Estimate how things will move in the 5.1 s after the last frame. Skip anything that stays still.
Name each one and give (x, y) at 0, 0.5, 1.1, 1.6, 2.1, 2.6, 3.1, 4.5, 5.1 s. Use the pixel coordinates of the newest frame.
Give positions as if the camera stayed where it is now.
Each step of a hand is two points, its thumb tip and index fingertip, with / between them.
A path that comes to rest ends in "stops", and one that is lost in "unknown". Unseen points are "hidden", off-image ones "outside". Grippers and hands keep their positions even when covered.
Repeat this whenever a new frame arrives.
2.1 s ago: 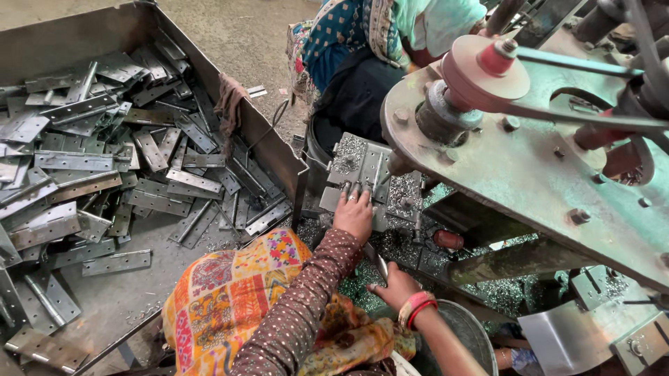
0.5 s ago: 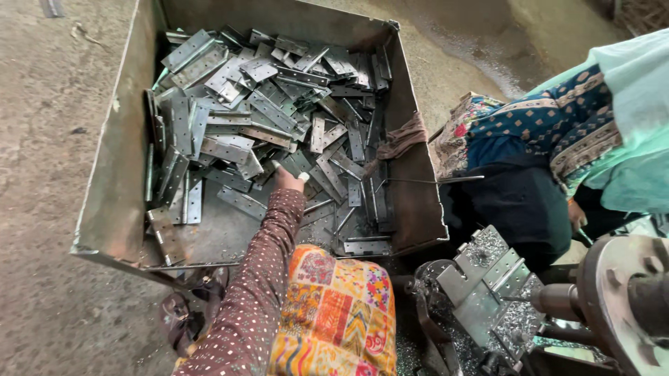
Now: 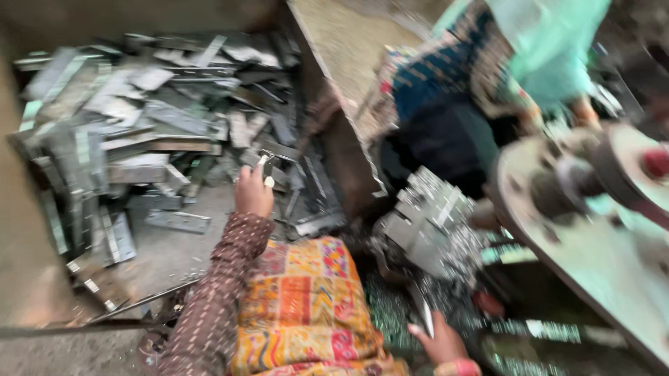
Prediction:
steel hinge: (264, 167) (413, 233) (421, 245) (432, 238) (436, 238) (436, 237) (439, 228) (443, 210) (427, 265)
metal drill press lever: (423, 311) (430, 320) (433, 318) (426, 317) (431, 314) (412, 327) (412, 329) (422, 322) (451, 328)
left hand: (271, 182)/(264, 165) (436, 268)/(439, 248) (412, 279)/(421, 256) (437, 265)/(432, 249) (437, 271)/(430, 255) (438, 273)/(428, 259) (438, 260)/(433, 245) (439, 239)/(433, 236) (452, 289)/(453, 284)
right hand: (412, 325)/(431, 317) (412, 327)/(430, 325) (412, 330)/(433, 328) (410, 331)/(430, 327) (410, 331)/(433, 326) (399, 340)/(417, 338) (401, 340)/(416, 342) (410, 330)/(430, 325) (469, 311)/(498, 307)

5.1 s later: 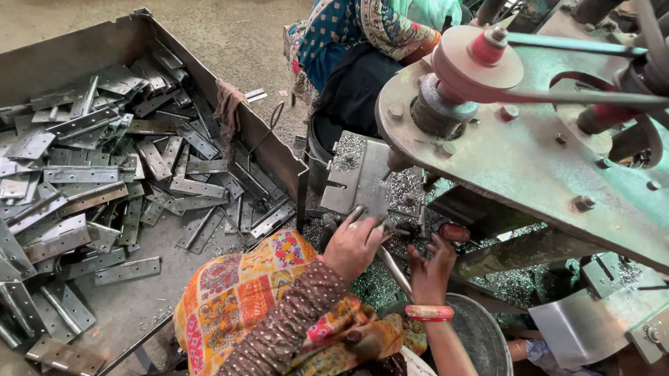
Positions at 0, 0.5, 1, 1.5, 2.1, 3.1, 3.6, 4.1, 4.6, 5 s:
steel hinge: (366, 222) (355, 196) (367, 193) (372, 182) (375, 177) (378, 151) (377, 159) stops
steel hinge: (198, 202) (198, 202) (198, 202) (198, 202) (198, 202) (193, 210) (190, 213) (200, 211) (204, 211) (335, 223)
left hand: (379, 235)/(378, 230) (372, 223)/(352, 203) (367, 212)/(364, 198) (368, 212)/(365, 198) (369, 216)/(367, 205) (372, 202)/(367, 201) (209, 206)/(209, 204) (199, 218)/(198, 206) (191, 218)/(178, 205) (319, 229)/(312, 216)
right hand: (410, 247)/(435, 233) (405, 251)/(426, 236) (379, 288)/(396, 271) (380, 288)/(397, 272) (378, 292)/(398, 275) (379, 299)/(396, 290) (377, 278)/(393, 256) (378, 279)/(396, 256) (380, 290)/(398, 267) (375, 292)/(395, 274)

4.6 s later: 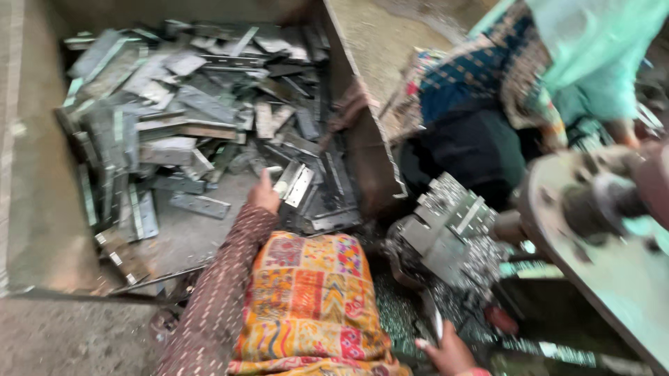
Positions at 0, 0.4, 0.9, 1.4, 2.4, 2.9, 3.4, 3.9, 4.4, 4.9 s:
steel hinge: (294, 184) (424, 263) (461, 259) (461, 252) (464, 242) (474, 228) (477, 215) (458, 289) (444, 250) (462, 261)
metal drill press lever: (434, 315) (435, 320) (439, 321) (424, 330) (428, 326) (420, 327) (418, 326) (450, 341) stops
left hand: (279, 184)/(272, 167) (401, 258)/(396, 241) (444, 280)/(437, 263) (439, 273)/(440, 258) (443, 266)/(443, 254) (448, 260)/(448, 248) (449, 248)/(450, 238) (435, 303)/(443, 288) (451, 280)/(455, 259) (448, 281)/(442, 261)
right hand: (415, 339)/(440, 326) (414, 340)/(439, 333) (417, 345)/(444, 335) (410, 348)/(432, 341) (412, 344)/(435, 337) (407, 344)/(427, 340) (405, 343)/(423, 341) (466, 323)/(494, 318) (480, 327)/(502, 323) (458, 324)/(480, 317)

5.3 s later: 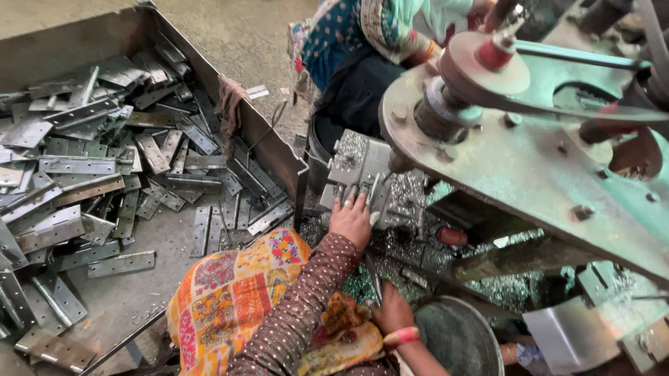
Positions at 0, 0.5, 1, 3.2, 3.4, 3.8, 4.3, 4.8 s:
steel hinge: (372, 194) (371, 180) (378, 172) hidden (376, 160) stops
steel hinge: hidden hidden hidden hidden (301, 177) (355, 193) (365, 192) (365, 194)
metal drill press lever: (376, 285) (375, 281) (385, 267) (373, 253) (374, 252) (378, 260) (376, 259) (371, 268)
left hand: (366, 221)/(364, 206) (370, 209)/(364, 199) (374, 212)/(372, 201) (235, 206)/(233, 188) (278, 198)/(277, 189) (357, 216)/(340, 190) (362, 214)/(357, 198) (360, 223)/(356, 212)
right hand: (366, 305)/(381, 289) (371, 299)/(386, 287) (375, 287)/(393, 277) (364, 285)/(380, 272) (363, 279)/(380, 268) (366, 280)/(385, 269) (365, 281)/(383, 272) (366, 290)/(383, 278)

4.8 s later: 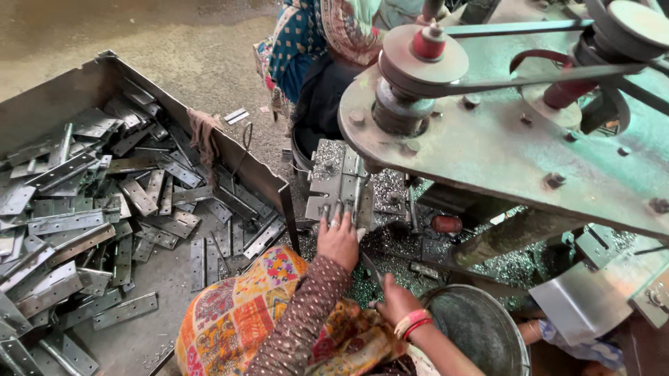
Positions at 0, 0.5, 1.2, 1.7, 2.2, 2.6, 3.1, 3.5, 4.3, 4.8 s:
steel hinge: (356, 201) (353, 177) (356, 193) (353, 176) (355, 173) (358, 206) (342, 212) (343, 203) (353, 191) (352, 189)
left hand: (355, 230)/(351, 220) (352, 217)/(348, 206) (352, 225)/(349, 215) (353, 220)/(353, 210) (347, 203)/(350, 194) (357, 240)/(356, 228) (370, 218)/(365, 210) (358, 232)/(343, 220) (351, 221)/(350, 211) (355, 226)/(349, 217)
right hand: (375, 297)/(390, 282) (371, 294)/(387, 279) (377, 302)/(389, 285) (371, 309)/(385, 291) (369, 308)/(382, 295) (383, 259)/(404, 236) (398, 253)/(420, 235) (395, 256)/(411, 238) (372, 297)/(387, 279) (371, 303)/(386, 288)

